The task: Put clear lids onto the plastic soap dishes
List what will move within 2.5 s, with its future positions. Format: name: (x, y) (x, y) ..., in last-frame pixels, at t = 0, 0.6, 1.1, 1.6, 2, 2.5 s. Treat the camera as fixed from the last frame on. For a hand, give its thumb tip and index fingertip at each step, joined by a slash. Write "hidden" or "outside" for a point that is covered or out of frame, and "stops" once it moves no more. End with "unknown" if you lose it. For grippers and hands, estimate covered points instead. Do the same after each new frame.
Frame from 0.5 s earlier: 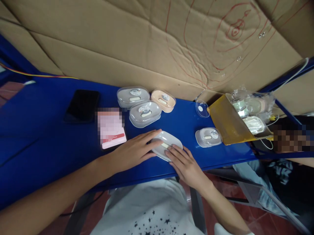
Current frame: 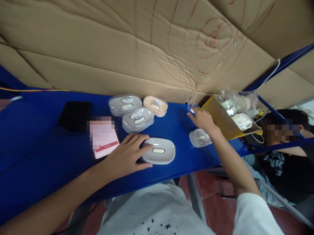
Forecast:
clear oval lid with sticker: (194, 110) (169, 137) (155, 146) (156, 149) stops
left hand: (150, 161)/(153, 149) (152, 157)/(157, 141) (152, 158)/(153, 143) (150, 165)/(155, 148) (151, 166)/(154, 150) (150, 165)/(158, 146)
right hand: (188, 114)/(189, 110) (184, 125)/(176, 125) (164, 160)/(159, 139) (164, 167)/(160, 148) (163, 166)/(158, 150) (165, 162)/(158, 151)

